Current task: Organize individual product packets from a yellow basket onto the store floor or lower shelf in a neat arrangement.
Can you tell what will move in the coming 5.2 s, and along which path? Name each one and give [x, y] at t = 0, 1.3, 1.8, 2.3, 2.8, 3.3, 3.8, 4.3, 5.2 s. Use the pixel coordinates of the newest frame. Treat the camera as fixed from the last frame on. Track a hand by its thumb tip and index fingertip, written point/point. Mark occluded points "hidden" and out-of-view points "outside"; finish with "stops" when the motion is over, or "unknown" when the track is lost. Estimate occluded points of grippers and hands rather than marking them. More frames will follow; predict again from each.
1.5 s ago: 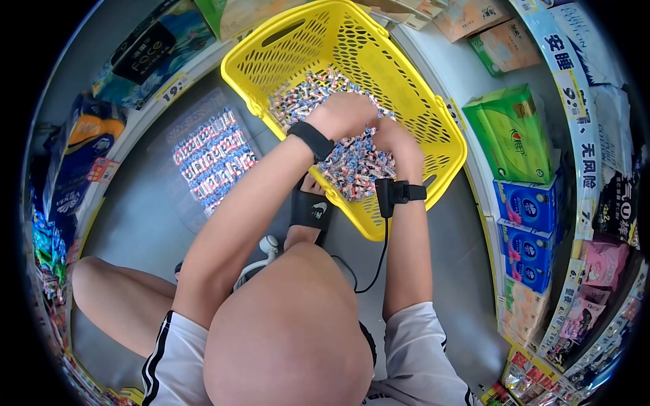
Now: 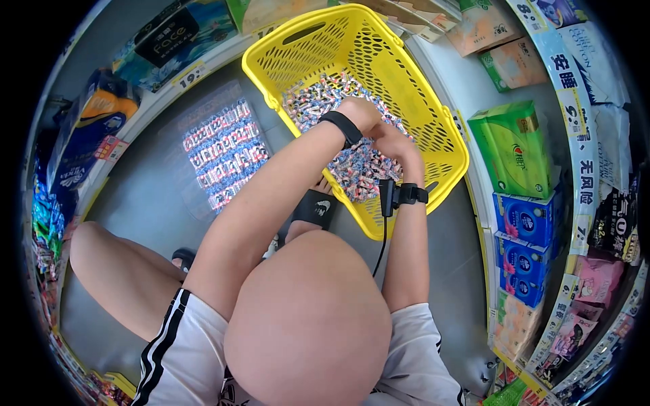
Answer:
small blue and white wrapped candy: hidden [245, 160] [240, 159] [248, 157] [257, 150] [261, 151] [260, 149] stops
left hand: [372, 131]/[360, 122] [239, 159]/[237, 152] [232, 162]/[229, 141] [250, 175]/[250, 157] [247, 179]/[250, 155] [247, 176]/[252, 154] [246, 174]/[252, 154] [247, 178]/[252, 151] [239, 176]/[244, 152]
right hand: [371, 143]/[361, 127] [251, 162]/[240, 151] [246, 163]/[243, 153] [254, 156]/[254, 154] [259, 165]/[260, 162] [264, 170]/[264, 166] [262, 173]/[262, 160] stops

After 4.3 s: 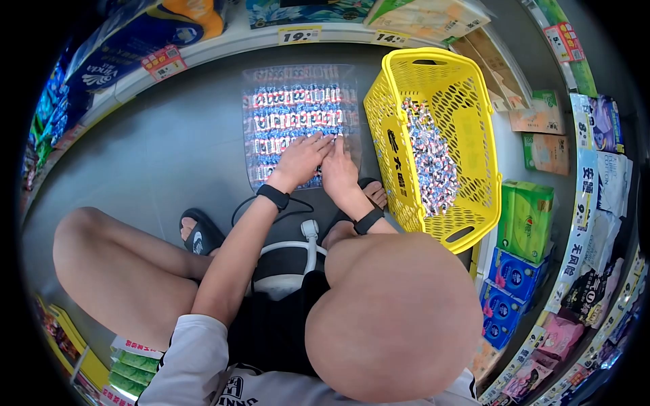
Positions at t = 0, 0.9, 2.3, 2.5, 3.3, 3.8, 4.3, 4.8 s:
left hand: [315, 164]/[333, 140] [309, 158]/[325, 137] [300, 163]/[314, 143] [300, 165]/[315, 144] [306, 165]/[314, 146] [338, 148]/[343, 140] [303, 144]/[308, 120] [300, 148]/[304, 124]
right hand: [328, 165]/[334, 146] [332, 169]/[336, 147] [328, 170]/[324, 144] [328, 169]/[324, 144] [329, 159]/[323, 146] [362, 152]/[356, 141] [340, 148]/[329, 135] [319, 140]/[312, 121]

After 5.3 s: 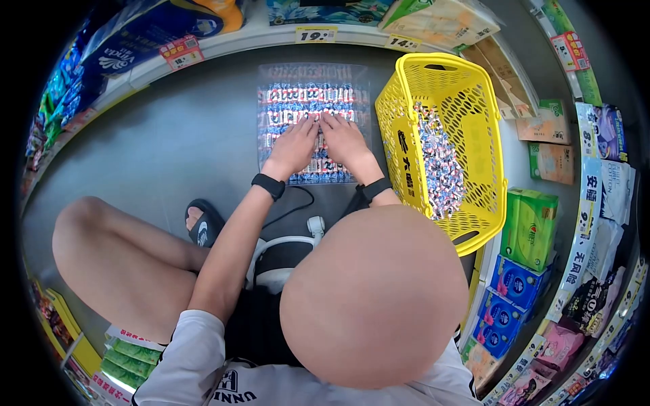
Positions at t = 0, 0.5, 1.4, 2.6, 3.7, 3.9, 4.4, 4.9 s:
small blue and white wrapped candy: hidden hidden hidden hidden hidden [425, 113] [299, 113] [269, 125]
left hand: [311, 143]/[317, 120] [353, 130]/[356, 121] [453, 156]/[456, 160] [436, 160]/[432, 153] [435, 141]/[435, 138] [417, 110]/[424, 105] [294, 131]/[301, 117] [273, 144]/[277, 130]
right hand: [330, 138]/[322, 118] [363, 121]/[355, 107] [450, 171]/[443, 159] [434, 171]/[431, 153] [441, 144]/[437, 138] [427, 122]/[424, 114] [309, 105]/[307, 100] [279, 115]/[275, 111]

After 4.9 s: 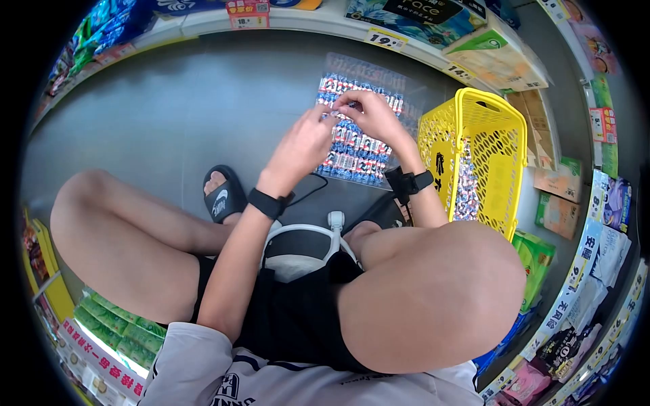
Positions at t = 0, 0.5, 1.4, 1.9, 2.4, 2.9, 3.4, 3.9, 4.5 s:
small blue and white wrapped candy: [329, 114] [317, 147] [325, 156] hidden hidden hidden hidden hidden hidden
left hand: [329, 134]/[336, 121] [330, 174]/[326, 156] [340, 165]/[322, 159] [337, 146]/[337, 138] [346, 135]/[356, 129] [354, 137]/[362, 132] [370, 126]/[376, 120] [458, 163]/[461, 159] [468, 194]/[471, 195]
right hand: [340, 107]/[337, 102] [315, 141]/[317, 138] [334, 152]/[328, 151] [338, 177]/[329, 169] [336, 191]/[335, 187] [344, 184]/[340, 181] [346, 184]/[348, 169] [441, 204]/[434, 198] [469, 202]/[463, 191]

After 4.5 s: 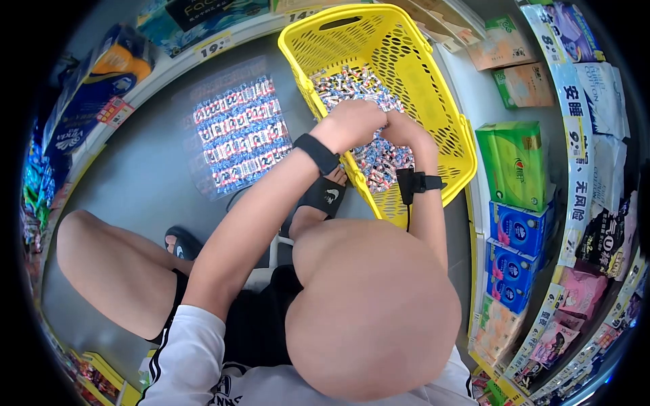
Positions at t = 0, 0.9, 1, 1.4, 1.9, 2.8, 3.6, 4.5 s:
small blue and white wrapped candy: hidden hidden hidden hidden hidden [301, 110] [221, 149] [218, 176]
left hand: [365, 123]/[372, 122] [377, 130]/[367, 125] [376, 129]/[367, 125] [367, 135]/[367, 129] [377, 127]/[381, 126] [299, 117]/[296, 100] [220, 152]/[213, 149] [243, 188]/[224, 179]
right hand: [389, 128]/[378, 121] [382, 145]/[364, 134] [372, 145]/[368, 135] [378, 151]/[371, 141] [385, 135]/[377, 124] [306, 113]/[304, 104] [224, 144]/[221, 139] [215, 175]/[216, 167]

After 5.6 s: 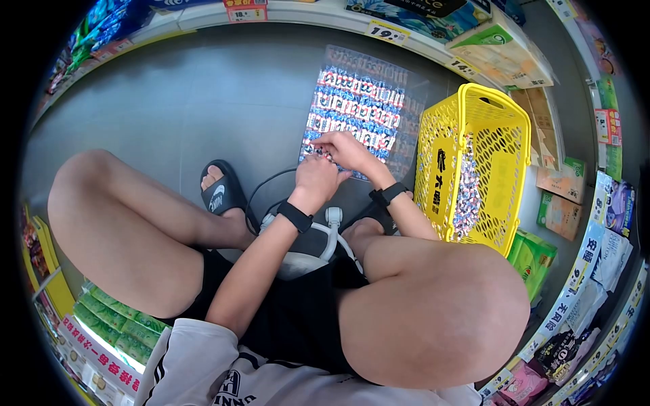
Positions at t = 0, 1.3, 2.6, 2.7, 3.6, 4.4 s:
left hand: [349, 174]/[321, 174] [413, 162]/[407, 157] [496, 190]/[492, 182] [495, 193]/[492, 188] [463, 182]/[459, 178] [476, 183]/[476, 182]
right hand: [327, 146]/[312, 138] [421, 161]/[411, 141] [489, 192]/[489, 185] [488, 193]/[489, 185] [451, 193]/[454, 181] [458, 188]/[470, 172]

